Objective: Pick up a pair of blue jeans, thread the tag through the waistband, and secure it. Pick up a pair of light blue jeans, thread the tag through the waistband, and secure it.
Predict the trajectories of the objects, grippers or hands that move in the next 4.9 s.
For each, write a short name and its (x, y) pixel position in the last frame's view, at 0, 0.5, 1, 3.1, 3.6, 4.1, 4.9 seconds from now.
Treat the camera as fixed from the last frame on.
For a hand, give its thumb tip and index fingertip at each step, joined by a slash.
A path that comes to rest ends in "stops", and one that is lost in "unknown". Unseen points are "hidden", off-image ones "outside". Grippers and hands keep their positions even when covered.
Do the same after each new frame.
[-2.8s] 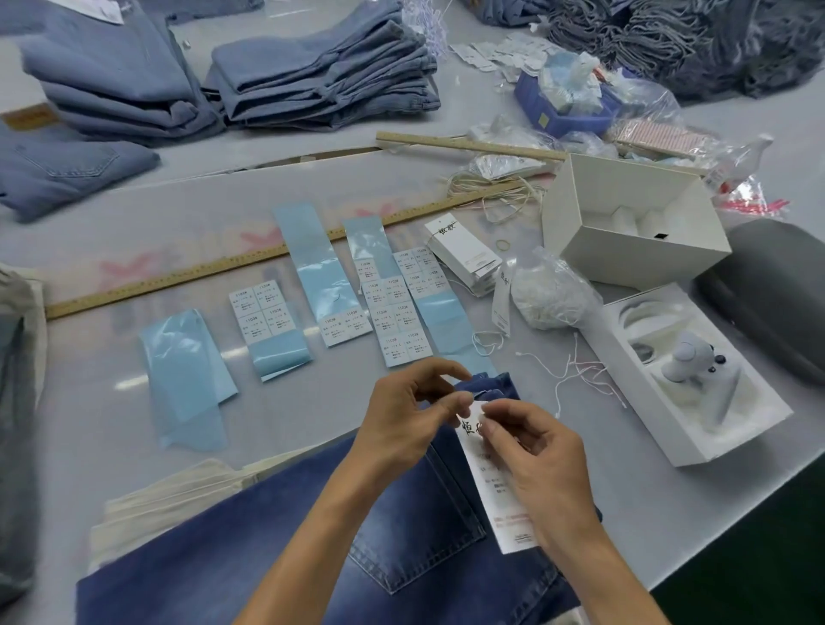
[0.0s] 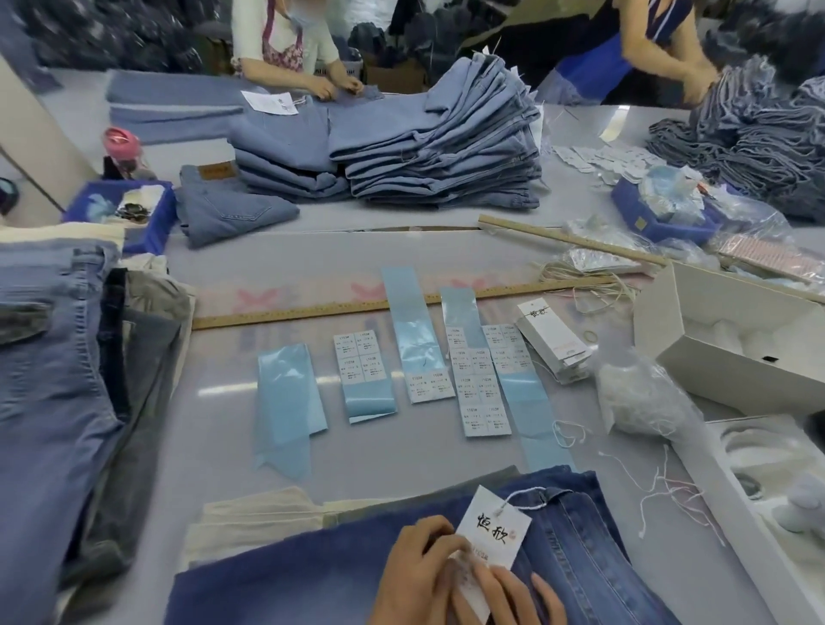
light blue jeans with camouflage pocket flap: (45, 399) (45, 399) outside (450, 613) (459, 586) (465, 584) outside

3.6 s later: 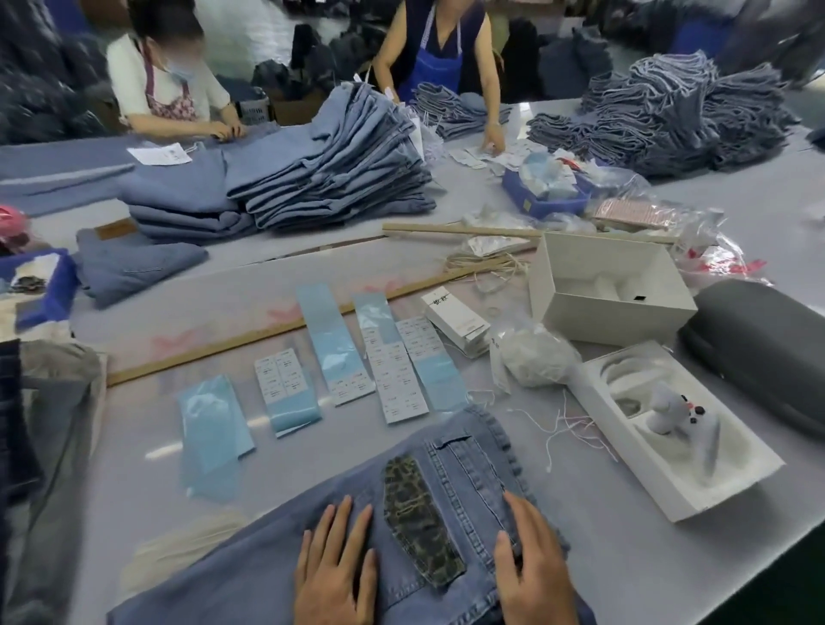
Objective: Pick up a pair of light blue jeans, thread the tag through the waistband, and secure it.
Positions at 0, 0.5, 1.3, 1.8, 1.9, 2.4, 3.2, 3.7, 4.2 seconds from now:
light blue jeans with camouflage pocket flap: (374, 548) (364, 539) (376, 572) (423, 572) (408, 562) (393, 585) (389, 578) (384, 592) (375, 593)
left hand: (370, 532)/(368, 511) (364, 536)/(365, 503) (512, 456)/(485, 404) (465, 526)/(457, 484) (458, 548)/(449, 521) (474, 515)/(454, 529) (424, 572)/(432, 478) (420, 594)/(436, 501) (420, 595)/(436, 508)
right hand: (498, 538)/(504, 501) (505, 507)/(511, 454) (514, 554)/(507, 509) (520, 529)/(515, 509) (518, 523)/(513, 500) (535, 494)/(516, 476) outside (451, 589)/(470, 557) (450, 598)/(459, 577)

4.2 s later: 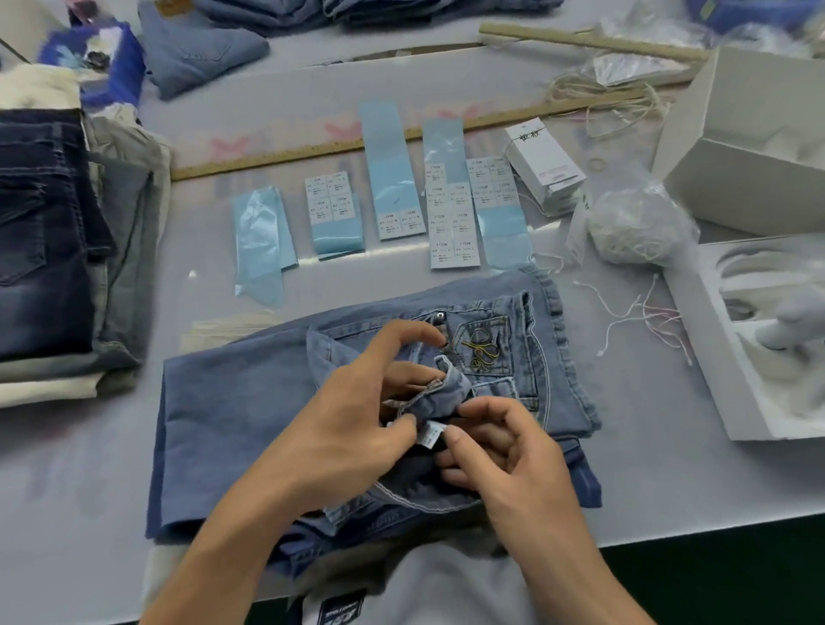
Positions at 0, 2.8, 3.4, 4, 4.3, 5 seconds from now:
light blue jeans with camouflage pocket flap: (367, 406) hidden hidden hidden hidden (416, 226)
left hand: (407, 419)/(444, 343) (302, 249)/(314, 227) (401, 217)/(401, 184) (401, 232)/(394, 191) stops
right hand: (441, 432)/(455, 416) (329, 166)/(336, 151) (415, 206)/(406, 189) (417, 216)/(413, 198) (412, 217)/(411, 197) (419, 209)/(417, 205)

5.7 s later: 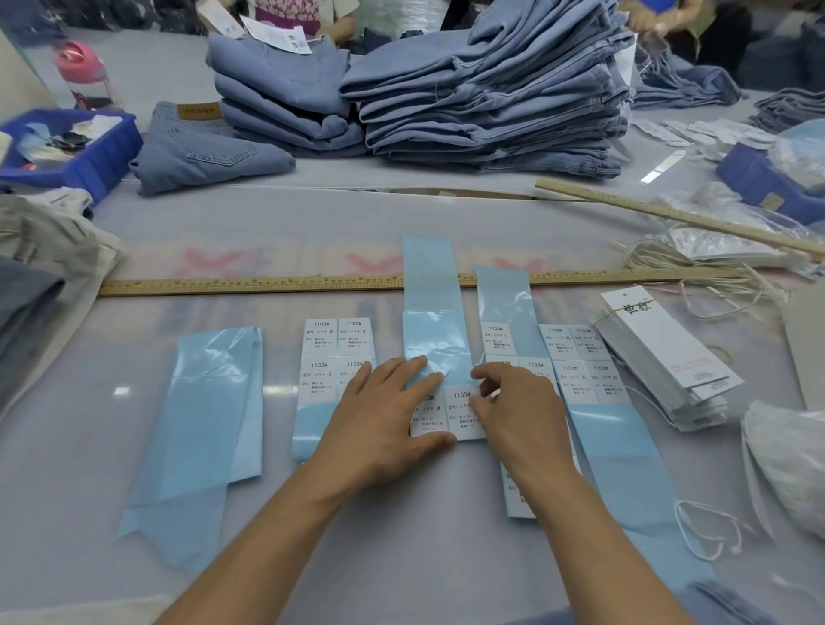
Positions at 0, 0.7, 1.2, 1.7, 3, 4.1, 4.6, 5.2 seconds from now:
small white size sticker: (462, 412) (462, 412) (462, 412) (461, 413) (533, 317) (810, 299) outside outside
left hand: (454, 427)/(441, 359) (453, 427)/(441, 359) (454, 428)/(439, 362) (454, 428)/(439, 361) (453, 431)/(442, 356) (694, 349)/(696, 356) (717, 330)/(715, 334) (727, 445)/(728, 410)
right hand: (480, 388)/(474, 364) (484, 378)/(475, 368) (456, 405)/(445, 372) (457, 394)/(445, 376) (545, 331)/(547, 331) (771, 335)/(787, 329) (819, 315)/outside (791, 269)/(801, 264)

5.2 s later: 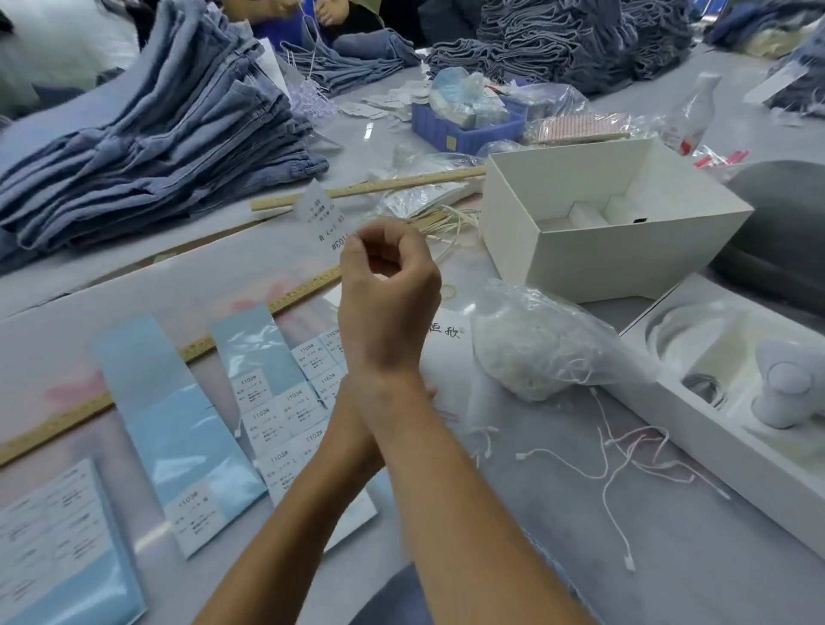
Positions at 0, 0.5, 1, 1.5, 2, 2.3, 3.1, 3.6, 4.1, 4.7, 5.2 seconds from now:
small white size sticker: (324, 219) (146, 397) (160, 484) (171, 505) (111, 482) (107, 498) hidden hidden hidden hidden hidden
white hang tag: (436, 354) (225, 478) (149, 494) (164, 520) (119, 484) (117, 489) (212, 516) (217, 515) (244, 511) (276, 512) (189, 509)
white tag string: (461, 450) (461, 450) (461, 450) (461, 450) (461, 450) (461, 450) (461, 450) (461, 450) (414, 411) (234, 479) (234, 477)
left hand: (426, 388)/(416, 359) (193, 486)/(188, 457) (101, 482)/(118, 461) (121, 484)/(144, 471) (100, 488)/(77, 478) (90, 493)/(72, 489) (179, 491)/(190, 469) (217, 490)/(201, 486) (237, 484)/(214, 463) (181, 452)/(283, 445) (155, 469)/(190, 463)
right hand: (363, 243)/(360, 238) (200, 378)/(194, 370) (193, 447)/(180, 450) (200, 457)/(189, 461) (153, 402)/(227, 330) (119, 479)/(97, 466) (533, 419)/(506, 403) (485, 407)/(478, 412) (408, 385)/(394, 377) (254, 474)/(229, 474) (302, 476)/(272, 486)

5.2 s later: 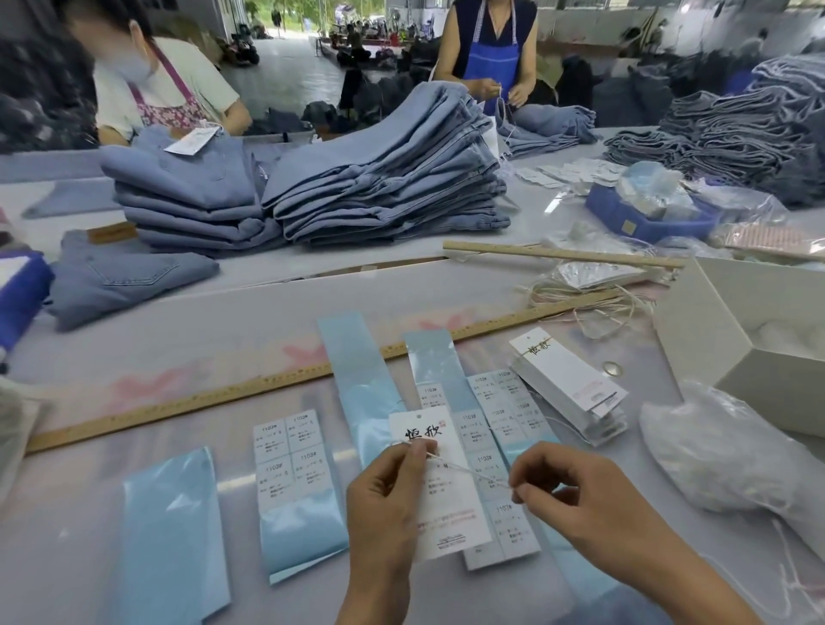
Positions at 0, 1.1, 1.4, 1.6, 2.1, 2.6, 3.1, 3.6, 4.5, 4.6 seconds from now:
light blue jeans with camouflage pocket flap: (619, 610) (619, 610) (619, 610) (619, 610) (619, 610) (619, 610) (619, 610) (619, 610) (619, 610) outside
white hang tag: (438, 483) (485, 507) (496, 511) (502, 524) (501, 525) (485, 560) (505, 530) (524, 501) hidden hidden
white tag string: (470, 472) (535, 471) (551, 457) (553, 451) (535, 459) (496, 475) (463, 471) (525, 467) outside outside
left hand: (425, 443)/(439, 448) (496, 483)/(475, 437) (503, 483)/(489, 444) (499, 490)/(498, 454) (493, 501)/(505, 448) (475, 472)/(481, 472) (455, 469)/(453, 466) (478, 479)/(468, 462) outside outside
right hand: (520, 493)/(512, 492) (519, 438)/(518, 439) (510, 445)/(516, 455) (513, 439)/(521, 449) (505, 456)/(506, 455) (485, 481)/(482, 479) (470, 489)/(457, 437) (521, 431)/(516, 435) outside outside

